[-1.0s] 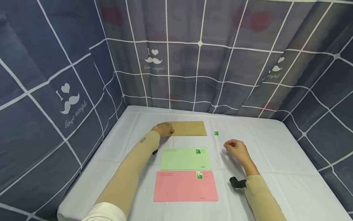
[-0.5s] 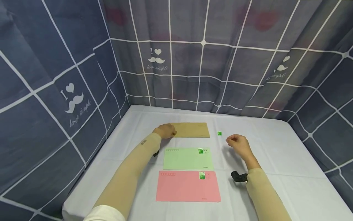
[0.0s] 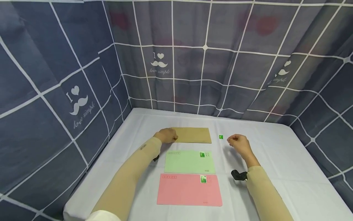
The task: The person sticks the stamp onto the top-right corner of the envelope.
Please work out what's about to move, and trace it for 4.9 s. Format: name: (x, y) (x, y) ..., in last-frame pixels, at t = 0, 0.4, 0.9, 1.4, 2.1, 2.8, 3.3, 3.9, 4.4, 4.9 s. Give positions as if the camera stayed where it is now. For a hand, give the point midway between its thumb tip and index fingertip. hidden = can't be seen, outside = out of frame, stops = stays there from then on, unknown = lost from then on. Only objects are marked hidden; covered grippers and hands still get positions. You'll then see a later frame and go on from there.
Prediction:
brown paper envelope: (191, 135) (191, 137) (190, 139) (189, 140) stops
left hand: (172, 143) (171, 145) (171, 146) (171, 148) (171, 151) stops

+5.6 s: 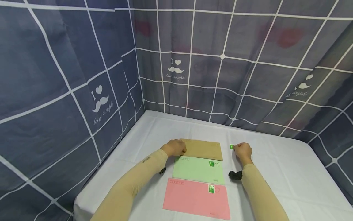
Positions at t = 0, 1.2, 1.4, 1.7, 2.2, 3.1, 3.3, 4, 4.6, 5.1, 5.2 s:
small green postage stamp: (232, 147) (233, 147) (233, 147) (233, 147) (233, 146) (224, 141) (223, 141) (220, 142) (218, 143) stops
right hand: (236, 150) (235, 149) (235, 149) (235, 149) (235, 149) (226, 143) (225, 143) (222, 144) (221, 144) stops

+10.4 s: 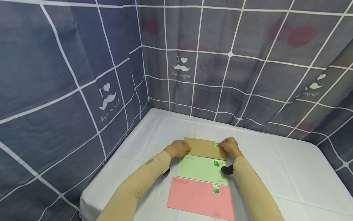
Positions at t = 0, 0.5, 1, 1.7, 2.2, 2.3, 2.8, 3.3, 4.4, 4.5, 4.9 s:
right hand: (220, 146) (220, 147) (221, 148) (221, 147) (221, 147) (221, 147) (221, 147) (220, 146) (218, 141) stops

